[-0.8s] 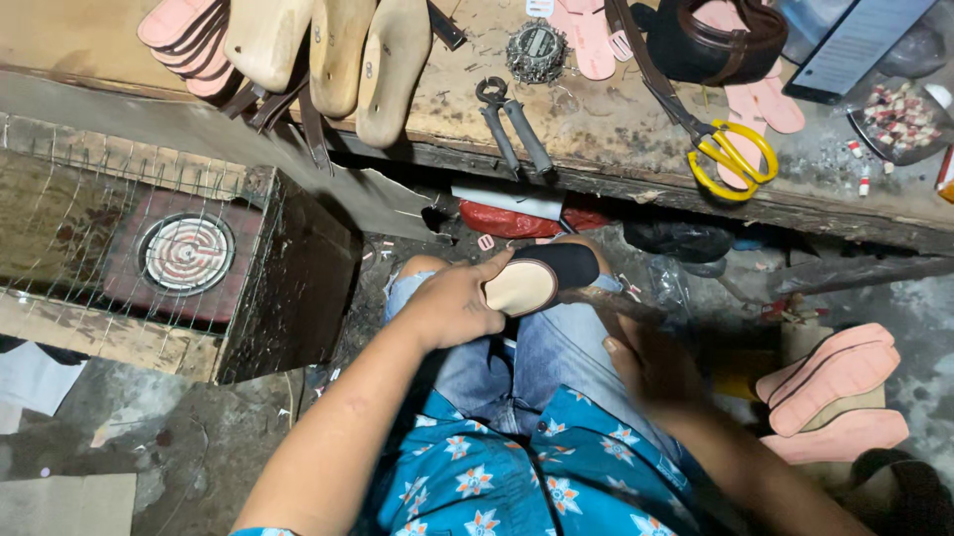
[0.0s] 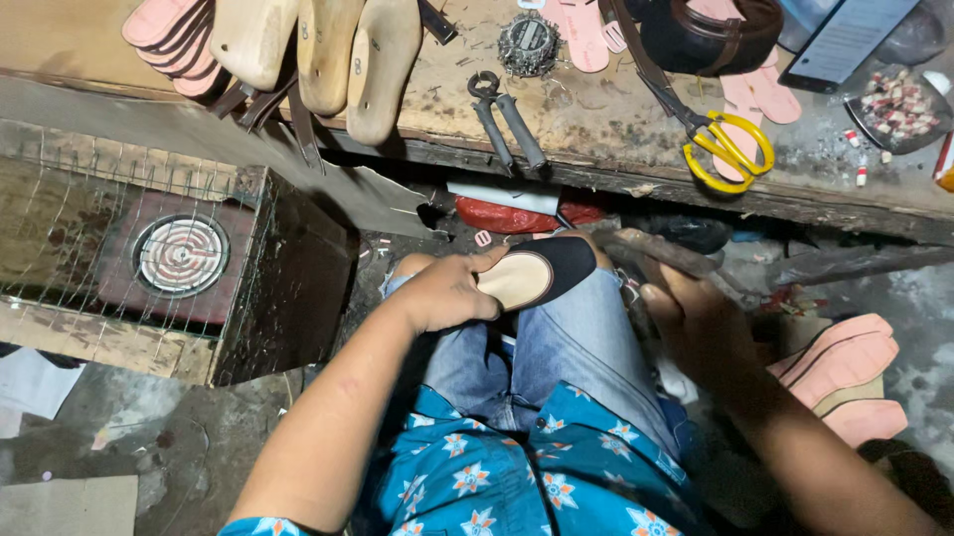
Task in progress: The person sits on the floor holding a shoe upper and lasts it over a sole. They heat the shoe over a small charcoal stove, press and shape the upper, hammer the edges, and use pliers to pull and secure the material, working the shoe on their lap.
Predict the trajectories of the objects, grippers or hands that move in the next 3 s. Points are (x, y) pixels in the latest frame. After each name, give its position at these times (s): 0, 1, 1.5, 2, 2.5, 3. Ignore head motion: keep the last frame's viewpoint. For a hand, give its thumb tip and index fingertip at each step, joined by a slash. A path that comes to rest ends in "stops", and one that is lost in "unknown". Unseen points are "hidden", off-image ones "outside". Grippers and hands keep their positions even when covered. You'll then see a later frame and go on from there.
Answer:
black shoe on a wooden last: (522, 277) (514, 297) (513, 291) (509, 278) (497, 274) (519, 289)
metal-headed cobbler's hammer: (656, 259) (579, 235) (594, 267) (605, 283) (556, 334) (653, 249)
left hand: (492, 316)/(506, 251) (506, 347)/(488, 263) (500, 342)/(487, 258) (486, 313)/(490, 264) (488, 271)/(498, 260) (502, 346)/(505, 249)
right hand: (655, 291)/(650, 256) (600, 290)/(587, 251) (596, 302)/(587, 264) (603, 324)/(607, 290) (567, 356)/(554, 315) (658, 305)/(667, 252)

